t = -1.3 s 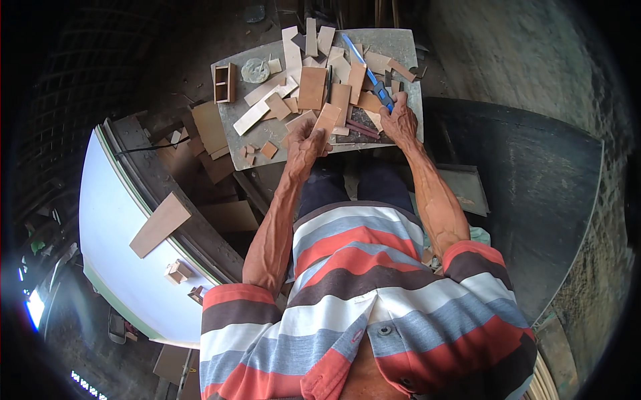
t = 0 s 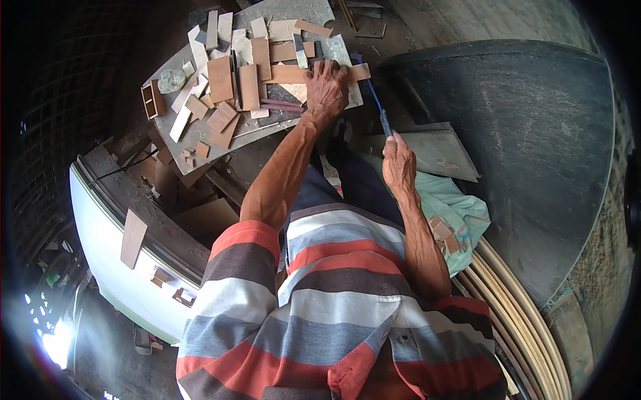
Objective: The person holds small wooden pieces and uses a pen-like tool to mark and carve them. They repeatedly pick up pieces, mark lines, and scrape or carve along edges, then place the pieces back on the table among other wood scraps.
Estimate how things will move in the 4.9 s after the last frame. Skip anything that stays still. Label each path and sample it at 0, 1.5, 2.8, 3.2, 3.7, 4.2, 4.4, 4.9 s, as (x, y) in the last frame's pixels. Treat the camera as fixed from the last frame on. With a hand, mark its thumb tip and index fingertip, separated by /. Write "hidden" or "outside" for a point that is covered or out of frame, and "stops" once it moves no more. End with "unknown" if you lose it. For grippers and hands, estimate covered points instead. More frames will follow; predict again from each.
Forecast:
blue hand saw: (379, 105) (372, 103) (366, 89) (366, 89) (370, 93) (365, 81) (361, 75) (365, 82)
right hand: (388, 141)/(389, 130) (386, 144)/(384, 115) (376, 123)/(375, 97) (375, 122)/(374, 96) (381, 128)/(378, 100) (379, 107)/(374, 86) (377, 100)/(371, 80) (382, 113)/(378, 91)

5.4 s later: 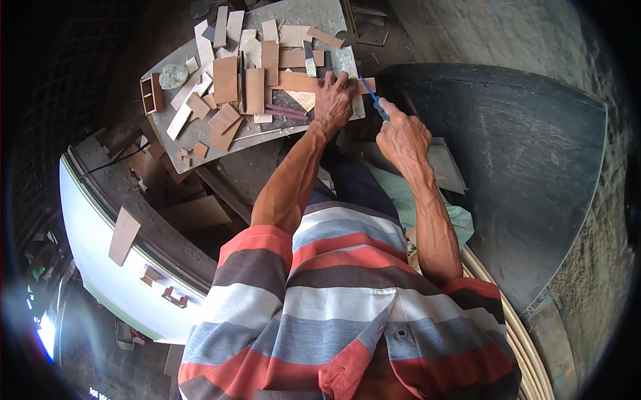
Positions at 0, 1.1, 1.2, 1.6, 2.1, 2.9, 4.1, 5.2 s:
right hand: (391, 125)/(385, 102) (386, 118)/(383, 95) (390, 127)/(386, 105) (389, 109)/(382, 90) (385, 109)/(378, 89) (388, 121)/(381, 101) (386, 116)/(381, 94) (395, 123)/(389, 103)

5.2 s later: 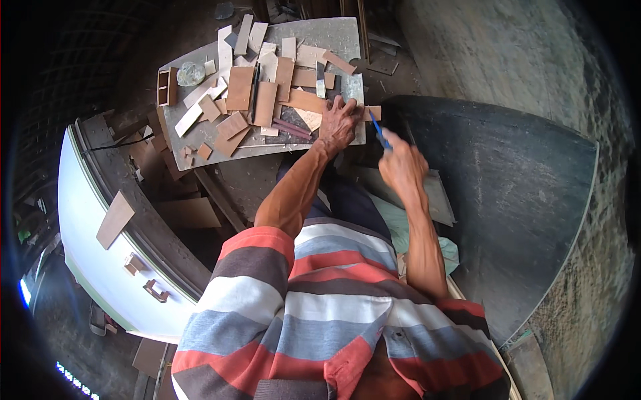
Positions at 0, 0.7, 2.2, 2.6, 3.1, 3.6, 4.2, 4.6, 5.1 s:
right hand: (390, 154)/(387, 134) (391, 154)/(386, 135) (384, 159)/(380, 137) (387, 139)/(381, 121) (384, 152)/(382, 131) (380, 158)/(379, 135) (377, 160)/(379, 137) (385, 161)/(384, 139) (384, 159)/(383, 135)

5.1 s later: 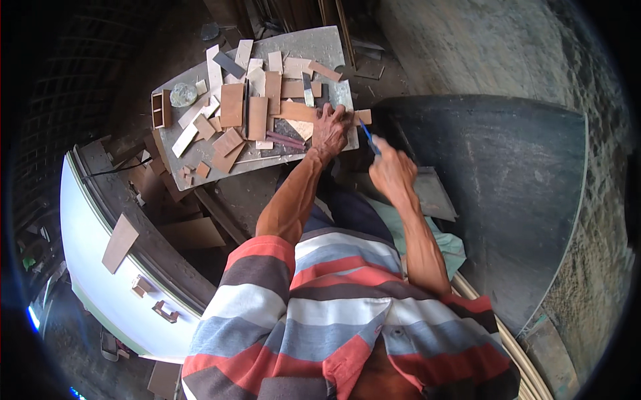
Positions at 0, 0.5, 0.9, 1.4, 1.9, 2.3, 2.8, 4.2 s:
blue hand saw: (369, 136) (378, 144) (379, 140) (380, 142) (384, 146) (400, 138) (411, 133) (432, 146)
small brown wooden slat: (356, 117) (357, 118) (357, 118) (357, 118) (356, 122) (358, 118) (357, 118) (341, 118)
right hand: (380, 162)/(377, 138) (378, 160)/(375, 139) (380, 164)/(377, 141) (381, 169)/(378, 148) (383, 174)/(378, 151) (376, 154)/(372, 131) (378, 161)/(373, 140) (394, 156)/(391, 154)

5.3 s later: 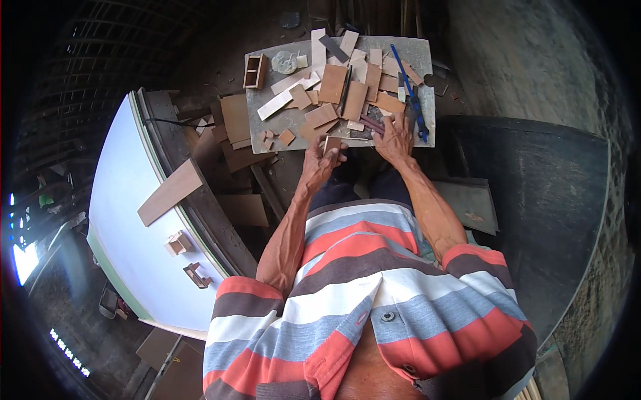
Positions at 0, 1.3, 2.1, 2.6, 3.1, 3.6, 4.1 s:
small brown wooden slat: (333, 146) (361, 108) (360, 97) (353, 105) (353, 103) (351, 111) (334, 119)
maroon sanding sticks: (372, 124) (406, 99) (397, 124) (416, 102) (409, 94) (388, 102) (382, 97)
left hand: (336, 149)/(337, 137) (367, 112)/(365, 119) (358, 106)/(364, 99) (348, 86)/(366, 96) (345, 88)/(356, 101) (348, 105)/(346, 97) (335, 112)/(333, 104)
right hand: (382, 131)/(388, 122) (413, 123)/(399, 88) (417, 134)/(394, 107) (421, 118)/(410, 89) (410, 118)/(401, 87) (399, 111)/(394, 100) (387, 108)/(388, 100)

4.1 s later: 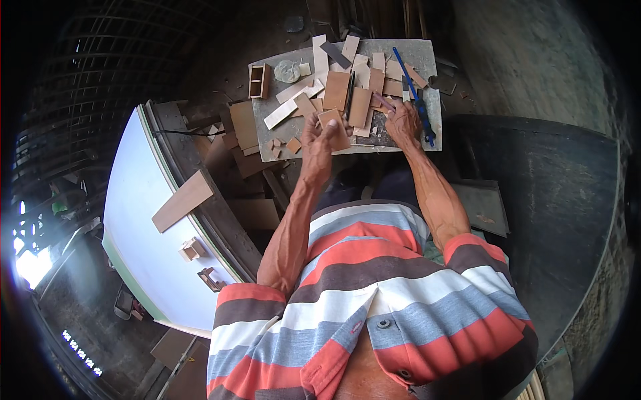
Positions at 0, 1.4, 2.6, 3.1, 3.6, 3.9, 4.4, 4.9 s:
small brown wooden slat: (335, 130) (332, 124) (375, 121) (374, 120) (374, 120) (376, 120) (377, 120) (364, 116)
black pen-like tool: (350, 94) (381, 92) (418, 145) (421, 141) (422, 137) (423, 136) (428, 134) (426, 144)
left hand: (335, 123)/(333, 114) (326, 126)/(321, 119) (364, 130)/(362, 121) (364, 132)/(364, 123) (365, 136)/(364, 122) (366, 135)/(364, 122) (364, 130)/(364, 122) (352, 113)/(347, 110)
right hand: (391, 112)/(391, 104) (390, 90)/(386, 94) (387, 109)/(391, 112) (386, 111)/(390, 113) (384, 110)/(388, 112) (387, 110)/(389, 113) (391, 112)/(392, 113) (406, 112)/(407, 108)

